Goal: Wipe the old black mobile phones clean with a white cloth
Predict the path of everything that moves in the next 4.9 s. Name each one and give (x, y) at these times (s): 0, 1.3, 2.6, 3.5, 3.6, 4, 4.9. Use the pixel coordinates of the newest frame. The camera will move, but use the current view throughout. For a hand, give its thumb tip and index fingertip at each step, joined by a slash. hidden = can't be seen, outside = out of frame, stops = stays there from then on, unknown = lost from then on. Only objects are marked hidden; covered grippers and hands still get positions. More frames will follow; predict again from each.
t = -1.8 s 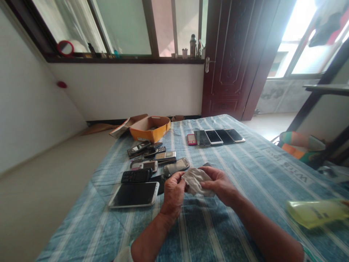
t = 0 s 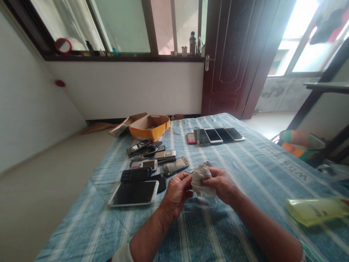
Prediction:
white cloth: (202, 180) (201, 178) (201, 173) (201, 171) (194, 180) (196, 173) (201, 169)
black touchscreen smartphone: (207, 165) (207, 165) (199, 176) (198, 175) (201, 171) (197, 179) (198, 179)
left hand: (196, 175)/(192, 180) (201, 187)/(201, 186) (199, 190)/(192, 174) (198, 188)/(192, 177) (197, 186)/(193, 177) (198, 189)/(194, 178) (199, 191)/(193, 178)
right hand: (202, 183)/(199, 176) (200, 175)/(197, 175) (207, 173)/(203, 176) (207, 172)/(203, 176) (198, 179)/(196, 183) (200, 175)/(198, 178) (206, 171)/(202, 173)

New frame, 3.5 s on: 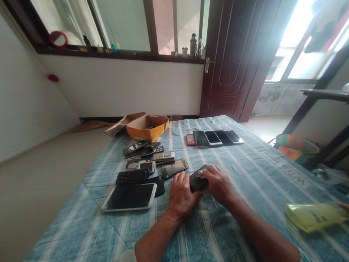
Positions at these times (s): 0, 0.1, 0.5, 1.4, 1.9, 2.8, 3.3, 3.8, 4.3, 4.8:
white cloth: (201, 174) (194, 183) (195, 176) (201, 172) (199, 174) (202, 175) (196, 182) (206, 171) (199, 176) (202, 173)
right hand: (207, 175)/(203, 179) (197, 183)/(196, 187) (200, 178)/(198, 181) (206, 173)/(201, 176) (205, 176)/(200, 178) (208, 178)/(204, 181) (203, 183)/(201, 187) (213, 174)/(209, 176) (207, 178)/(201, 179) (208, 173)/(204, 174)

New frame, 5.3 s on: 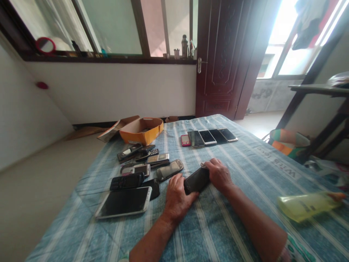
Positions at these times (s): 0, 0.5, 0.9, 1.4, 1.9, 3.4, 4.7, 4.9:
white cloth: (203, 165) (203, 165) (209, 167) (212, 169) (212, 172) (202, 174) (196, 180) (197, 176)
left hand: (193, 193)/(188, 182) (193, 192)/(188, 180) (194, 192)/(189, 180) (194, 192)/(189, 180) (195, 192)/(189, 180) (198, 196)/(187, 183) (194, 199)/(187, 185) (195, 200)/(188, 185)
right hand: (209, 167)/(204, 168) (210, 166)/(204, 168) (214, 169)/(209, 171) (217, 168)/(213, 171) (215, 172)/(213, 175) (209, 177)/(206, 179) (204, 182)/(200, 187) (205, 179)/(198, 176)

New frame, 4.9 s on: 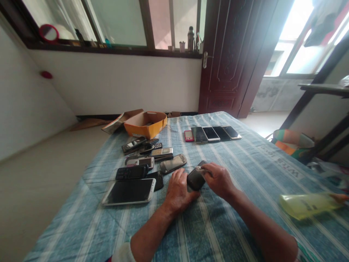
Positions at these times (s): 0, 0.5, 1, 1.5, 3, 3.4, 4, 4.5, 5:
white cloth: (200, 170) (193, 182) (194, 181) (191, 183) (213, 165) (212, 168) (194, 188) (208, 176) (203, 158)
left hand: (196, 193)/(190, 178) (196, 191)/(191, 180) (197, 190)/(191, 180) (191, 189)/(191, 180) (194, 191)/(191, 178) (194, 191)/(191, 178) (191, 191)/(191, 177) (193, 198)/(191, 178) (200, 190)/(196, 171)
right hand: (208, 173)/(200, 170) (201, 183)/(195, 184) (200, 185)/(198, 190) (193, 190)/(194, 194) (215, 165)/(214, 168) (215, 170)/(210, 171) (199, 190)/(195, 195) (206, 170)/(202, 172) (205, 157)/(203, 158)

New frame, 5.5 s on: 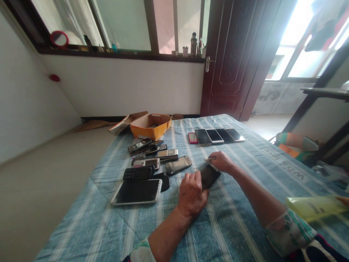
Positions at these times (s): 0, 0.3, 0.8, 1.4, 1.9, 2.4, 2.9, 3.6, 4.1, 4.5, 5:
white cloth: (210, 162) (213, 164) (227, 172) (221, 170) (216, 166) (221, 166) (219, 167) (202, 166) (217, 160) (202, 166) (219, 160)
left hand: (205, 190)/(202, 177) (206, 191)/(203, 181) (207, 191)/(203, 180) (207, 191)/(203, 180) (205, 191)/(202, 179) (206, 191)/(197, 178) (199, 189)/(195, 177) (198, 184)/(196, 166) (196, 185)/(198, 168) (198, 185)/(198, 167) (195, 185)/(195, 167)
right hand: (209, 160)/(208, 163) (213, 161)/(211, 165) (224, 168)/(222, 171) (223, 169)/(219, 172) (216, 165)/(212, 168) (221, 163)/(217, 165) (220, 163)/(215, 164) (206, 172)/(200, 172) (220, 162)/(215, 163) (204, 174)/(199, 175) (223, 163)/(217, 165)

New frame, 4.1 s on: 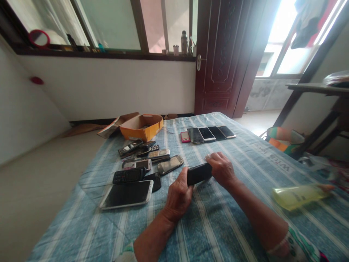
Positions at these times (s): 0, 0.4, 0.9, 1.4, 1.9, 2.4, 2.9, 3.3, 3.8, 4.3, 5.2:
white cloth: (208, 159) (192, 165) (210, 159) (200, 161) (214, 167) (209, 160) (203, 158) (210, 160) (214, 169) (206, 160) (206, 162)
left hand: (188, 184)/(189, 167) (189, 184)/(189, 166) (187, 184)/(187, 167) (188, 184)/(187, 167) (189, 184)/(186, 167) (188, 184)/(186, 168) (187, 184)/(186, 168) (188, 184)/(186, 167) (188, 183)/(185, 168) (188, 179)/(182, 169) (185, 172)/(185, 170)
right hand: (210, 161)/(206, 161) (194, 173)/(190, 174) (213, 161)/(208, 164) (200, 167)/(197, 167) (214, 165)/(207, 167) (212, 160)/(205, 161) (207, 160)/(201, 159) (213, 163)/(207, 165) (215, 167)/(206, 166) (209, 163)/(201, 160) (209, 162)/(203, 164)

